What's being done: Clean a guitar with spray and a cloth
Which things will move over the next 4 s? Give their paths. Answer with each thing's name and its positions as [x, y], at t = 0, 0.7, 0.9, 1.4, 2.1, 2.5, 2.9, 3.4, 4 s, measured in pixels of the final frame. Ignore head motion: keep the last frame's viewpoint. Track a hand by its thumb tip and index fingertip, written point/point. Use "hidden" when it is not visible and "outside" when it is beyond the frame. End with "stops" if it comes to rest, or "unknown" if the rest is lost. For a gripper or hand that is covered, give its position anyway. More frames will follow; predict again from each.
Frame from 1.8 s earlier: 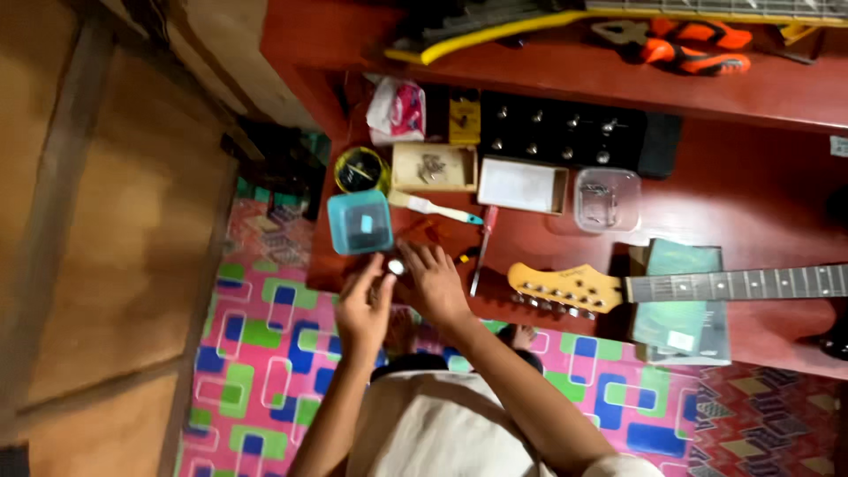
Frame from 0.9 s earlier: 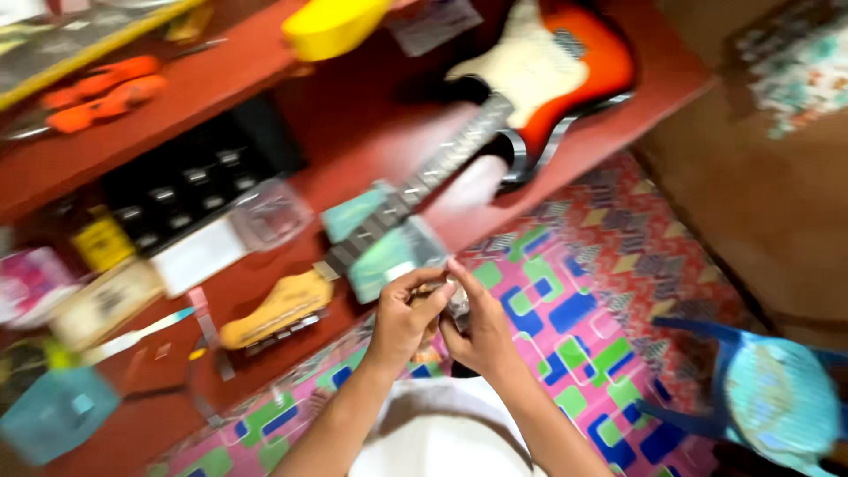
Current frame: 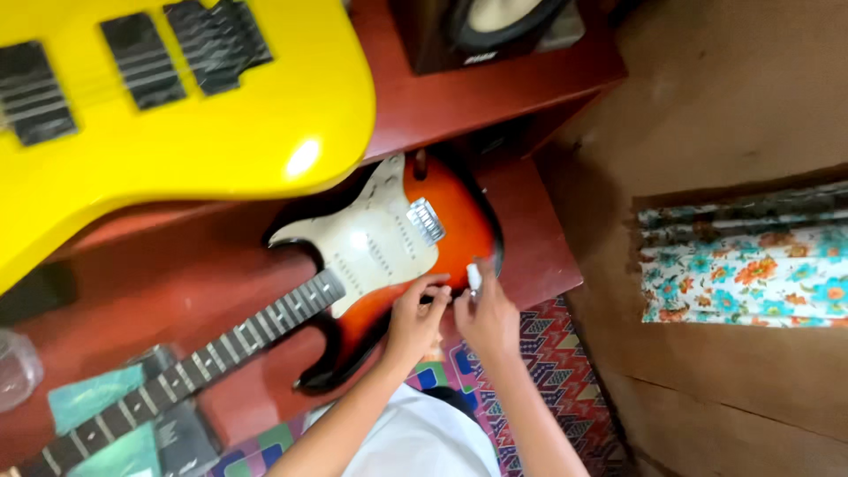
small clear spray bottle with white nozzle: [474, 282] [453, 253] [463, 256] [466, 247] [459, 264] [479, 253] [486, 250] [466, 222] hidden
tan-orange cleaning cloth: [433, 348] [457, 288] [473, 294] [510, 259] [478, 272] [502, 264] [514, 255] stops
left hand: [447, 288]/[452, 276] [451, 244]/[428, 216] [460, 252]/[431, 229] [478, 247]/[448, 222] [465, 262]/[449, 240] [480, 256]/[470, 234] [491, 254]/[477, 233] [471, 228]/[455, 209] [381, 188]/[358, 175]
right hand: [463, 284]/[471, 253] [468, 289]/[482, 220] [468, 287]/[458, 271] [509, 248]/[479, 220] [449, 251]/[437, 248] [483, 242]/[466, 236] [508, 235]/[496, 219] [504, 230]/[496, 214] [502, 225]/[494, 211]

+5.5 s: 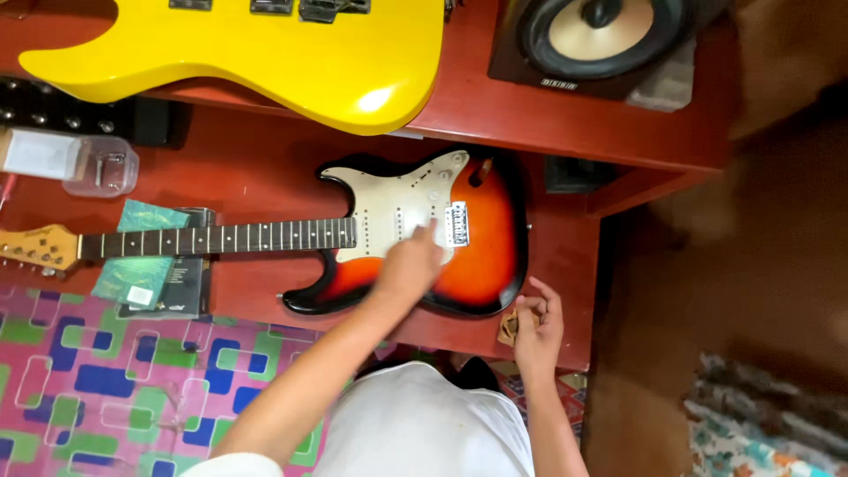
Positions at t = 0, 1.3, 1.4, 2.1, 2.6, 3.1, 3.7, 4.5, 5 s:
small clear spray bottle with white nozzle: hidden [263, 202] [243, 176] [262, 157] stops
tan-orange cleaning cloth: [510, 329] [400, 271] [403, 272] [504, 277] [479, 295] [518, 302] [495, 260] [381, 271] [492, 246]
left hand: [430, 249]/[428, 228] [270, 208]/[249, 184] [249, 181]/[234, 157] [275, 158]/[254, 128] [421, 265]/[422, 222] [496, 275]/[484, 276] [466, 292]/[461, 270] [369, 310]/[382, 283] [478, 295]/[488, 262]
right hand: [521, 300]/[533, 281] [414, 280]/[419, 241] [407, 273]/[415, 247] [508, 276]/[509, 283] [515, 273]/[494, 287] [574, 259]/[548, 288] [472, 298]/[485, 263] [378, 309]/[383, 280] [484, 280]/[490, 252]

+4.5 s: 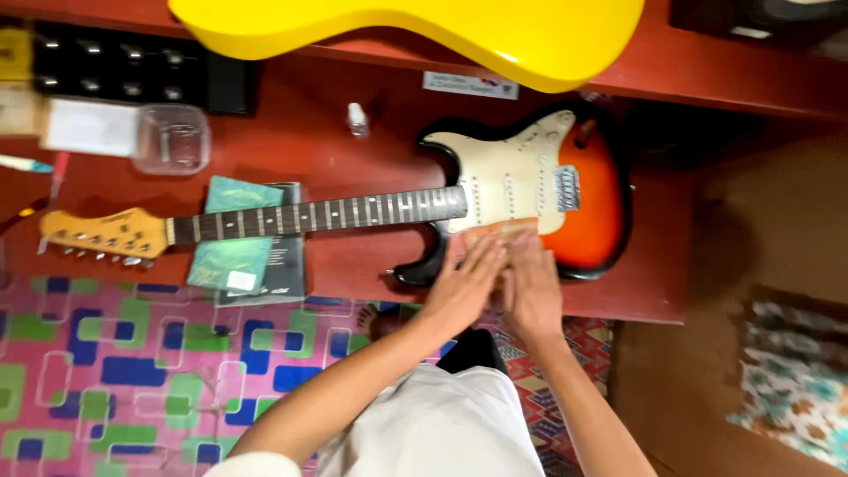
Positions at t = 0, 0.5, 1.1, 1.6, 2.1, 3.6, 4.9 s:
tan-orange cleaning cloth: [501, 238] [609, 208] [614, 141] [583, 128] [617, 155] [584, 212] [491, 167]
left hand: [491, 279]/[506, 250] [593, 258]/[603, 225] [619, 207]/[610, 166] [606, 165]/[602, 134] [610, 190]/[611, 177] [579, 271]/[586, 228] [478, 232]/[478, 185]
right hand: [497, 277]/[502, 247] [602, 243]/[607, 214] [621, 195]/[609, 162] [598, 158]/[592, 134] [622, 188]/[612, 173] [595, 237]/[582, 202] [486, 204]/[481, 168]

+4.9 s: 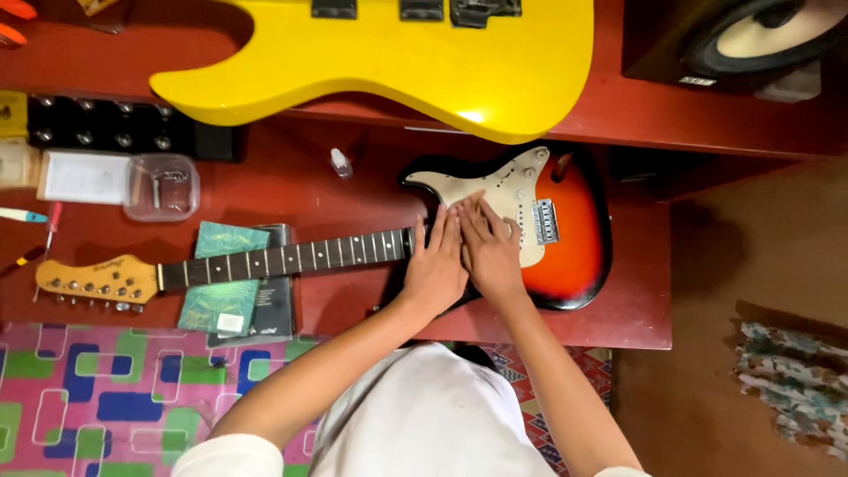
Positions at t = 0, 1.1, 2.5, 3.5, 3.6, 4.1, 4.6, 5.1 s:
tan-orange cleaning cloth: [470, 208] [454, 168] [461, 192] [569, 260] [577, 213] [555, 276] [425, 296] [478, 236]
left hand: [462, 271]/[459, 226] [457, 217]/[456, 179] [433, 175]/[413, 164] [485, 292]/[486, 253] [490, 313]/[491, 271] [495, 330]/[510, 292] [408, 329]/[397, 302] [397, 328]/[394, 302]
right hand: [468, 243]/[461, 210] [456, 206]/[459, 178] [469, 194]/[457, 193] [554, 285]/[559, 253] [572, 245]/[575, 214] [553, 312]/[542, 282] [416, 327]/[414, 292] [464, 258]/[474, 225]

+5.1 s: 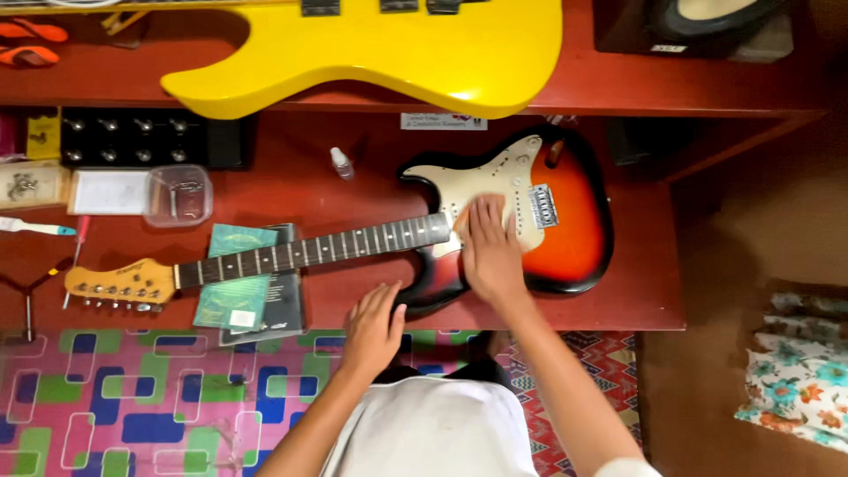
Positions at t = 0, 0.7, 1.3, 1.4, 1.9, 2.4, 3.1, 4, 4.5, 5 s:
tan-orange cleaning cloth: [477, 215] [487, 163] [593, 194] [594, 224] [627, 207] [636, 284] [554, 266] [452, 254] [390, 284] [493, 270]
left hand: [402, 308]/[399, 284] [386, 274]/[394, 259] [483, 227]/[486, 211] [513, 222]/[519, 206] [575, 226]/[583, 214] [529, 269]/[534, 254] [420, 317]/[410, 284] [398, 295]/[411, 277] [354, 311]/[359, 296] [461, 312]/[472, 296]
right hand: [465, 237]/[472, 204] [469, 161]/[448, 141] [603, 177]/[591, 173] [603, 215]/[597, 213] [641, 187]/[634, 172] [618, 267]/[621, 272] [513, 280]/[525, 259] [447, 288]/[439, 274] [371, 327]/[367, 307] [498, 318]/[490, 302]

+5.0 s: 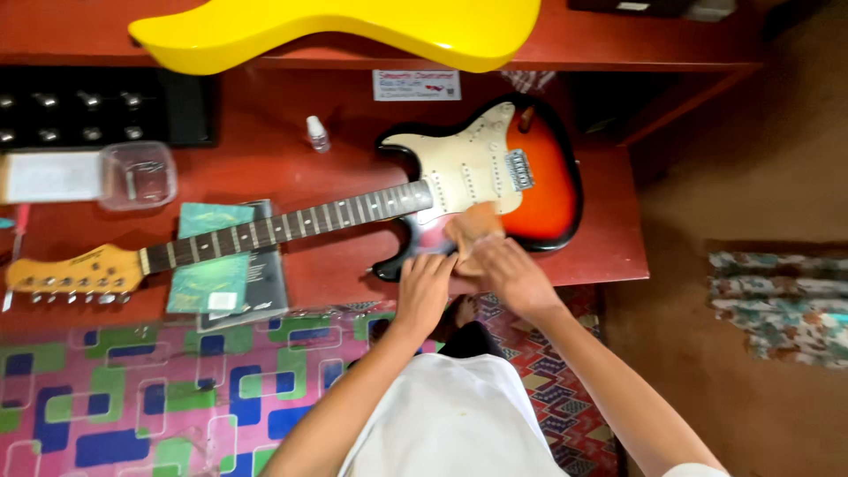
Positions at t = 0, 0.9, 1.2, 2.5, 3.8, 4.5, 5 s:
tan-orange cleaning cloth: [476, 232] [551, 133] [546, 132] hidden [588, 156] [602, 164] [563, 238]
left hand: [448, 274]/[458, 257] [503, 232]/[494, 195] [459, 229]/[455, 206] [449, 115]/[449, 114] [610, 125]/[604, 121] [603, 164]/[595, 169] [527, 264]/[544, 254]
right hand: [483, 277]/[475, 262] [521, 147]/[512, 132] [528, 157]/[523, 123] [492, 116]/[479, 121] [594, 152]/[591, 141] [599, 190]/[588, 184] [566, 241]/[561, 235]

